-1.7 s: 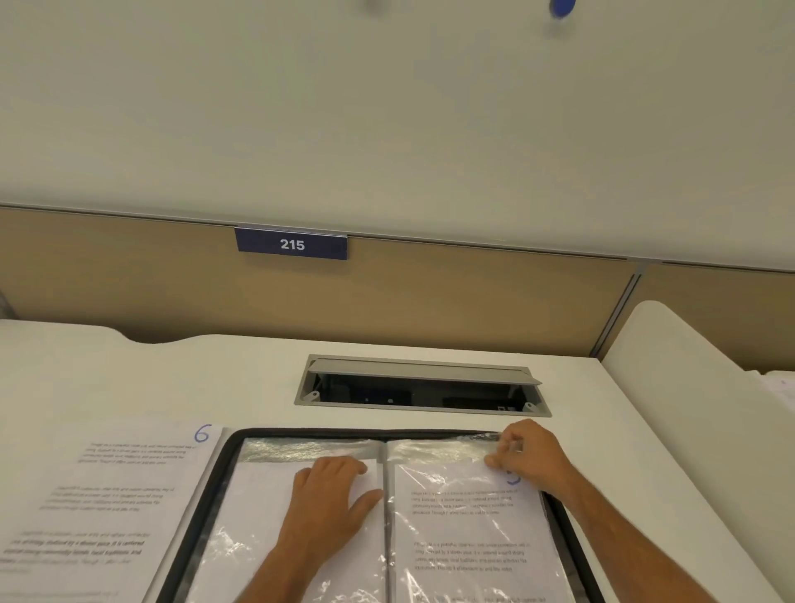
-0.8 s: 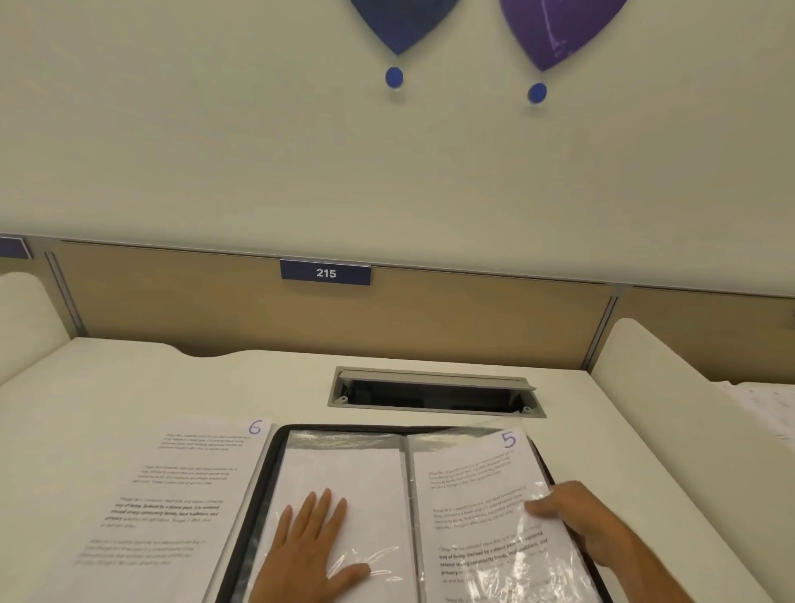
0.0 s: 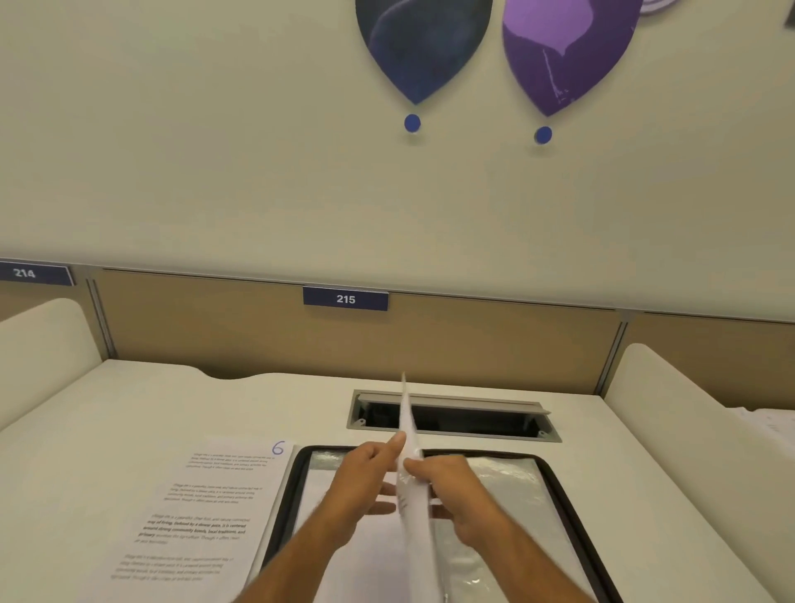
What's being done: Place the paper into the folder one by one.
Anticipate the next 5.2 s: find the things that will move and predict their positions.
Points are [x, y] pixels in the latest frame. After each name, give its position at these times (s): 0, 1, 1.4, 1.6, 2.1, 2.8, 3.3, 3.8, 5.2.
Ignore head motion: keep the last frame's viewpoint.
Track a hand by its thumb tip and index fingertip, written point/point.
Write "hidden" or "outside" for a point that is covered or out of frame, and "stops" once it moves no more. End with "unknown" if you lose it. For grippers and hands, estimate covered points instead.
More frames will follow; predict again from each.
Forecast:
plastic sleeve with sheet numbered 5: [415, 510] [359, 539] [360, 544] [357, 537] [359, 497] stops
paper sheet numbered 6: [199, 522] [199, 522] [199, 522] [199, 522] [199, 522] [192, 517] [192, 520] [211, 505] [487, 474]
left hand: [403, 436]/[398, 447] [346, 574]/[336, 539] outside/[333, 547] [348, 576]/[322, 531] [253, 516]/[231, 496] [252, 525]/[230, 494] [251, 527]/[229, 496] [239, 484]/[212, 448] [420, 459]/[417, 448]
right hand: [401, 456]/[405, 462] [350, 579]/[382, 534] [349, 583]/[385, 535] [342, 575]/[378, 546] [294, 483]/[320, 446] [244, 482]/[273, 443] [241, 493]/[251, 483] [258, 487]/[265, 477] [514, 463]/[512, 457]

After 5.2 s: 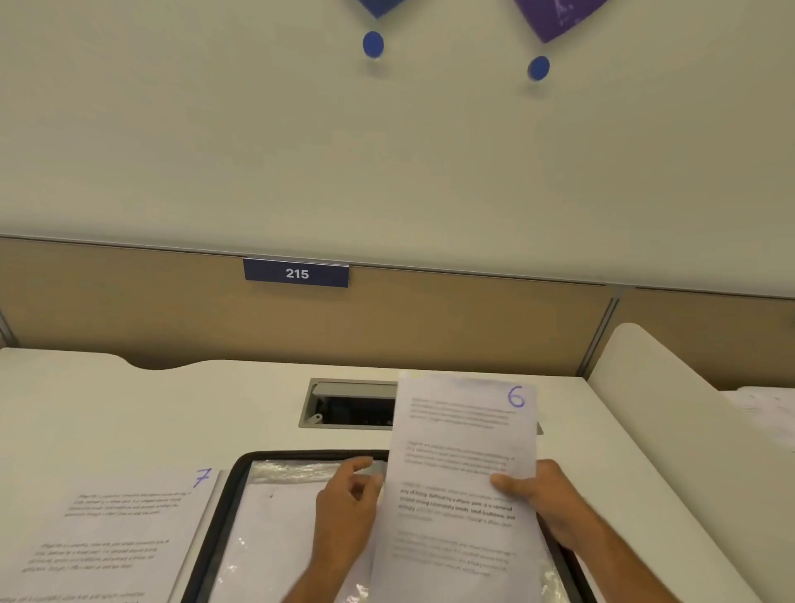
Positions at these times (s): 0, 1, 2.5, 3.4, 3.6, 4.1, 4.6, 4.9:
paper sheet numbered 6: [460, 495] [523, 377] [486, 363] [473, 391] [467, 405] [454, 446] [455, 472] [460, 481]
left hand: [380, 474]/[377, 460] [415, 503]/[419, 477] [422, 465]/[416, 471] [421, 458]/[414, 455] [418, 453]/[413, 452] [428, 455]/[425, 455] stops
right hand: [492, 480]/[490, 466] [538, 396]/[543, 386] [500, 386]/[504, 375] [494, 401]/[488, 390] [489, 406]/[483, 394] [475, 420]/[472, 421] [483, 426]/[483, 432] [491, 440]/[490, 442]

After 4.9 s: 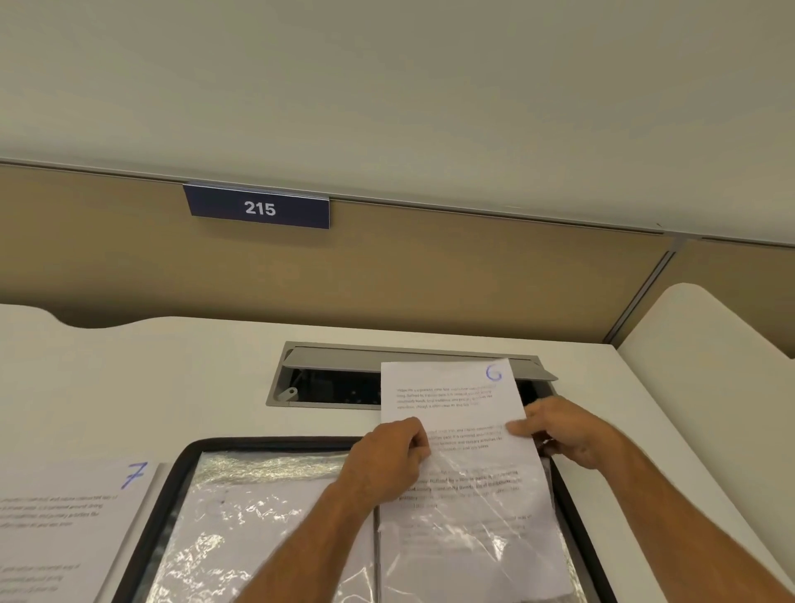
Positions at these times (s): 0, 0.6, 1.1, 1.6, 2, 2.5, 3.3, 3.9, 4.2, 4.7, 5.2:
paper sheet numbered 6: [466, 479] [469, 493] [471, 528] [479, 543] [478, 561] [479, 588] [479, 595] outside outside outside outside
clear plastic sleeve: [475, 535] [475, 536] [475, 535] [479, 537] [478, 548] [478, 568] [477, 575] outside outside outside outside
left hand: [428, 444]/[425, 444] [456, 451]/[453, 450] [454, 445]/[452, 443] [454, 445]/[452, 442] [421, 473]/[418, 445] [349, 580]/[325, 550] outside/[310, 570] outside/[259, 597] outside outside/[272, 553] [230, 548]/[226, 546]
right hand: [507, 429]/[504, 429] [509, 440]/[508, 440] [501, 441]/[507, 444] [499, 453]/[492, 455] [486, 471]/[490, 473] [484, 506]/[486, 485] [511, 505]/[532, 459] outside outside/[566, 599] [392, 575]/[398, 523] [248, 556]/[207, 600]

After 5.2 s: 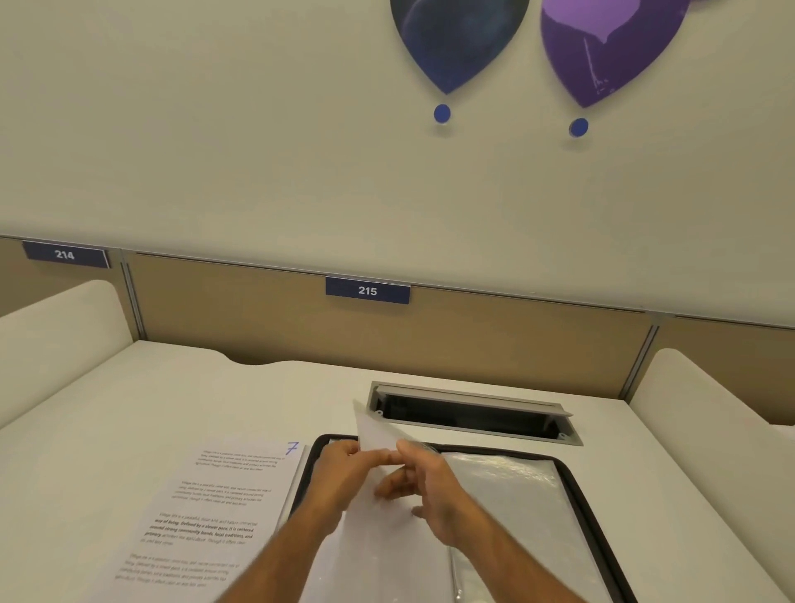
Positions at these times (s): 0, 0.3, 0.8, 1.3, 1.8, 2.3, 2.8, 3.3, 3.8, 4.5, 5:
paper sheet numbered 6: [385, 522] [376, 529] [377, 531] [374, 533] [377, 535] [371, 499] stops
clear plastic sleeve: [385, 516] [376, 523] [376, 521] [374, 523] [377, 526] [371, 490] stops
left hand: [386, 446]/[380, 450] [333, 498]/[315, 471] [327, 553]/[336, 510] [358, 558]/[326, 518] [356, 555]/[326, 515] [342, 526]/[327, 509] [252, 506]/[225, 500] [250, 507]/[224, 481] [249, 507]/[223, 482] stops
right hand: [398, 444]/[376, 468] [389, 512]/[408, 490] [374, 563]/[406, 515] [374, 563]/[406, 512] [373, 563]/[405, 512] [365, 529]/[391, 526] [283, 478]/[311, 440] [264, 478]/[295, 439] [256, 484]/[291, 442] [262, 476]/[285, 444] [251, 472]/[263, 485]

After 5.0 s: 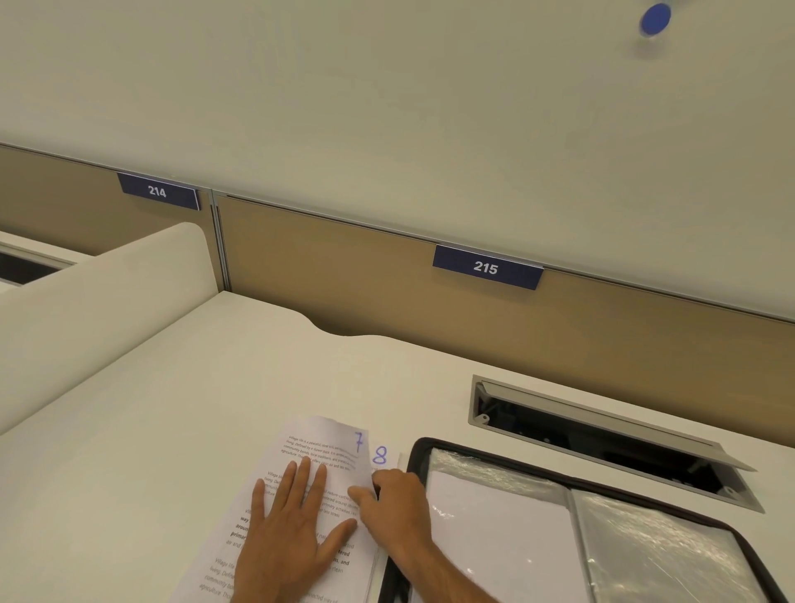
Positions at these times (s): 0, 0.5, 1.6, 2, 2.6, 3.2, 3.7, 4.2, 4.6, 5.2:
paper sheet numbered 7: [292, 512] [302, 512] [537, 562] [664, 549] outside [778, 431] [747, 398] [707, 445] [707, 442] [685, 467]
clear plastic sleeve: [665, 553] [665, 553] [665, 553] [665, 553] outside outside [665, 602] outside [662, 596] [662, 596]
left hand: [346, 525]/[315, 481] [341, 514]/[315, 484] [489, 501]/[464, 460] [568, 485]/[564, 468] [625, 501]/[613, 472] [607, 525]/[610, 519] [610, 524]/[615, 519] [612, 521]/[611, 515] [618, 494]/[609, 491] [623, 499]/[611, 496]
right hand: [350, 479]/[362, 495] [349, 495]/[361, 496] [576, 553]/[566, 526] [697, 544]/[688, 525] outside [788, 458]/outside [749, 434]/[756, 423] [736, 457]/[723, 439] [744, 454]/[712, 434] [720, 470]/[690, 445]

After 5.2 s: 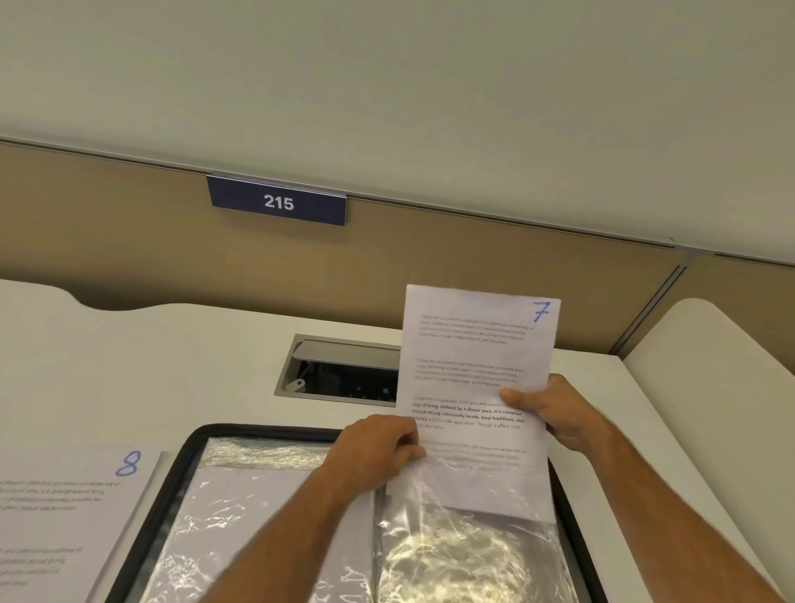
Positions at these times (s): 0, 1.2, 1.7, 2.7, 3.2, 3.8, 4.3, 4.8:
paper sheet numbered 7: [476, 404] [469, 520] [473, 548] [476, 591] [482, 601] outside outside outside
clear plastic sleeve: [472, 528] [476, 535] [480, 548] outside outside outside outside hidden
left hand: [424, 448]/[414, 447] [430, 441]/[428, 441] [429, 443]/[425, 442] [346, 563]/[329, 545] outside/[313, 530] outside/[292, 569] outside [314, 589]/[305, 516]
right hand: [503, 403]/[495, 375] [494, 422]/[497, 427] [506, 469]/[494, 472] [478, 505]/[486, 493] [503, 492]/[517, 488] [531, 591]/[548, 570] [566, 592]/[559, 589] [349, 535]/[360, 510]

